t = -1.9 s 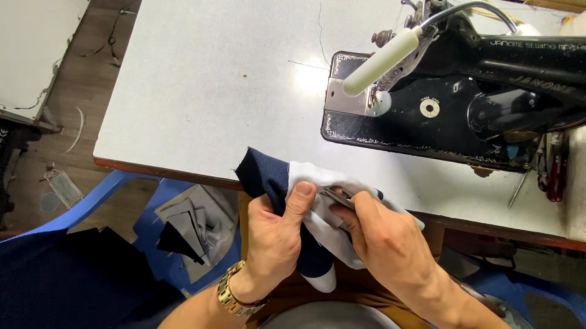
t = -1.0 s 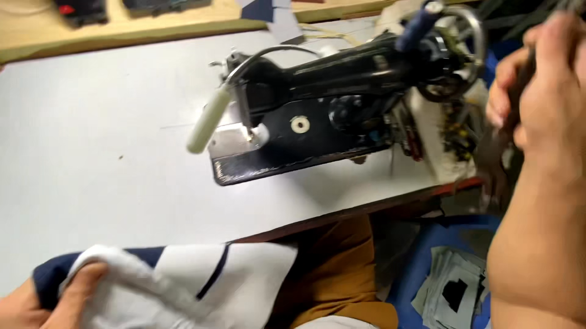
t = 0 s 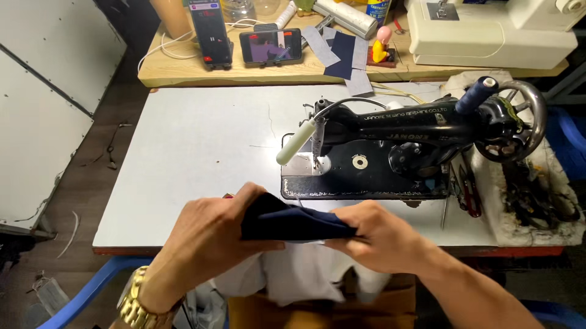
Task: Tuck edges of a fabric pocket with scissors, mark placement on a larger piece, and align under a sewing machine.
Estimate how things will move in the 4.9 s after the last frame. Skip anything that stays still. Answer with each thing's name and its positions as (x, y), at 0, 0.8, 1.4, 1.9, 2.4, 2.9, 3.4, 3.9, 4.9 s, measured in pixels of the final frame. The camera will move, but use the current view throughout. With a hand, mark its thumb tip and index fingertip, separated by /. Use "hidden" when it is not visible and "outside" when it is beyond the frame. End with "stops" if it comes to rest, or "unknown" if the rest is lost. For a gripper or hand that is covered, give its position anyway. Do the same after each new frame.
navy fabric panel with white pocket lining: (295, 242) (337, 300) (280, 222) (259, 196) (265, 196) (264, 201) (271, 201) (261, 192) (280, 240)
left hand: (280, 244)/(262, 216) outside/(325, 326) (239, 203)/(239, 182) (255, 216)/(252, 208) (249, 210)/(253, 207) (242, 223)/(249, 210) (272, 216)/(276, 213) (253, 203)/(255, 195) (275, 204)/(256, 223)
right hand: (318, 242)/(339, 244) (357, 286)/(377, 288) (303, 215)/(304, 216) (280, 209)/(282, 214) (273, 211)/(282, 187) (293, 232)/(285, 207) (297, 207)/(294, 182) (283, 216)/(283, 193) (295, 207)/(292, 200)

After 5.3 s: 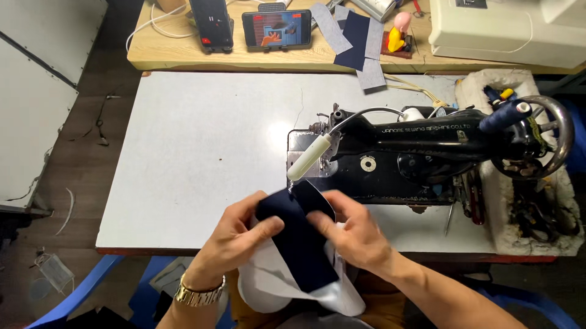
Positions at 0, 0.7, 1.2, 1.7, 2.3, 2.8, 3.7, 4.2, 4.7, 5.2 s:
navy fabric panel with white pocket lining: (295, 245) (291, 259) (301, 298) (237, 174) (235, 188) (229, 195) (232, 189) (229, 193) (223, 184) (232, 198)
left hand: (283, 224)/(280, 224) (279, 245)/(278, 232) (284, 299)/(275, 291) (140, 189)/(142, 160) (177, 217)/(161, 221) (191, 202)/(188, 194) (201, 206)/(183, 189) (204, 249)/(193, 240) (200, 237)/(204, 229) (250, 228)/(228, 203)
right hand: (315, 215)/(316, 215) (309, 251)/(308, 246) (335, 286)/(296, 232) (281, 302)/(275, 258) (311, 219)/(330, 211) (286, 192)/(285, 195) (284, 184)/(296, 186) (256, 225)/(255, 210) (260, 228)/(259, 203) (273, 230)/(284, 200)

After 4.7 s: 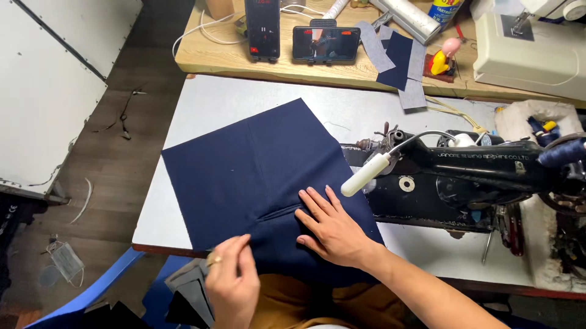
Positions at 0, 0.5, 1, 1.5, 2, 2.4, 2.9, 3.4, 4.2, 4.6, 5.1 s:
navy fabric panel with white pocket lining: (267, 192) (273, 207) (280, 197) (292, 184) (281, 193) (281, 193) (281, 193) (273, 191) (270, 193) (268, 199) (274, 203)
thin flat metal pointed tool: hidden hidden hidden hidden hidden (542, 267) (312, 245) (303, 205) (309, 205) (304, 203) (305, 203)
left hand: (243, 244)/(247, 236) (288, 239)/(267, 211) (312, 233)/(309, 203) (307, 220)/(303, 194) (314, 227)/(309, 198) (306, 228)/(303, 206) (304, 253)/(305, 247) (291, 217)/(300, 201) (296, 215)/(304, 200) (299, 213)/(301, 199) (302, 214)/(302, 198)
right hand: (298, 239)/(297, 213) (311, 243)/(323, 214) (328, 238)/(330, 212) (515, 256)/(509, 245) (502, 223)/(510, 224) (552, 283)/(566, 282) (352, 252)/(361, 247) (308, 262)/(312, 252) (325, 235)/(343, 212) (333, 210)/(359, 206) (330, 203)/(343, 191)

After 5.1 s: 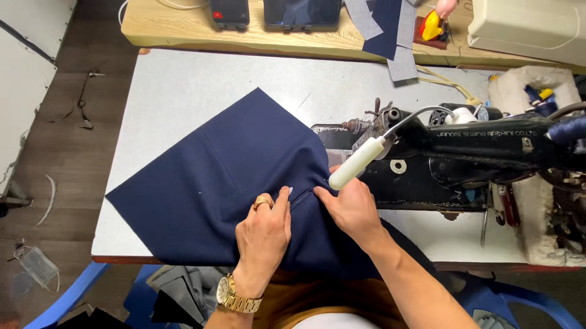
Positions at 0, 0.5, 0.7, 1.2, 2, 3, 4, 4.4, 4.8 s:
navy fabric panel with white pocket lining: (256, 192) (263, 189) (265, 188) (261, 187) (250, 177) (256, 182) stops
thin flat metal pointed tool: (289, 191) (302, 189) (304, 186) (303, 187) (294, 199) (306, 188) (314, 196) (305, 199) (305, 199)
left hand: (287, 203)/(286, 186) (297, 201)/(298, 184) (298, 198)/(301, 184) (298, 196)/(301, 185) (302, 198)/(301, 195) (301, 195)/(306, 186) (301, 209)/(307, 192) (291, 212)/(307, 192) (296, 213)/(306, 191)
right hand: (317, 189)/(331, 174) (327, 183)/(338, 176) (331, 187)/(336, 176) (332, 185)/(337, 180) (313, 204)/(306, 195) (326, 193)/(336, 186) (329, 193)/(340, 192) (329, 193)/(342, 194) (323, 196)/(334, 197)

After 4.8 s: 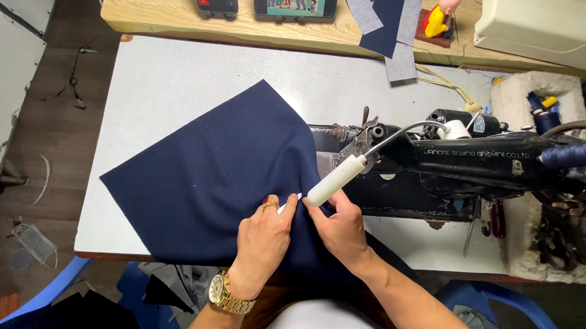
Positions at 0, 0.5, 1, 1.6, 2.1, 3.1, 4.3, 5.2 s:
navy fabric panel with white pocket lining: (243, 186) (242, 187) (238, 186) (240, 185) (242, 180) (239, 185) (232, 179) (233, 179)
thin flat metal pointed tool: (290, 203) (294, 198) (295, 207) (298, 204) (300, 203) (291, 214) stops
left hand: (281, 217)/(292, 194) (287, 212)/(290, 196) (288, 217)/(292, 205) (293, 215)/(298, 203) (294, 211)/(300, 202) (273, 217)/(284, 213) (284, 214)/(279, 218) (282, 220)/(287, 213)
right hand: (308, 202)/(319, 204) (315, 195)/(321, 188) (318, 194)/(321, 190) (318, 194)/(321, 190) (324, 209)/(329, 206) (304, 212)/(301, 204) (305, 214)/(309, 182) (305, 212)/(305, 206)

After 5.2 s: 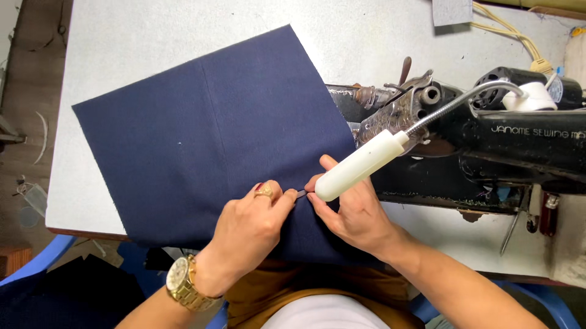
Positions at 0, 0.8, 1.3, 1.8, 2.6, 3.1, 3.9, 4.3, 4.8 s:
thin flat metal pointed tool: (299, 194) (298, 194) (300, 193) (276, 199) (299, 194) stops
left hand: (284, 200)/(291, 192) (291, 195)/(289, 198) (298, 192)/(291, 197) (266, 208)/(271, 196) (291, 197)/(296, 197) (282, 201)/(288, 199) (286, 195)/(292, 198) (292, 198)/(295, 201) (288, 201)/(289, 204)
right hand: (312, 192)/(313, 185) (311, 193)/(311, 178) (310, 194)/(310, 177) (319, 218)/(312, 213) (313, 195)/(313, 188) (313, 194)/(313, 185) (312, 194)/(313, 177) (314, 195)/(312, 183) (314, 195)/(315, 177)

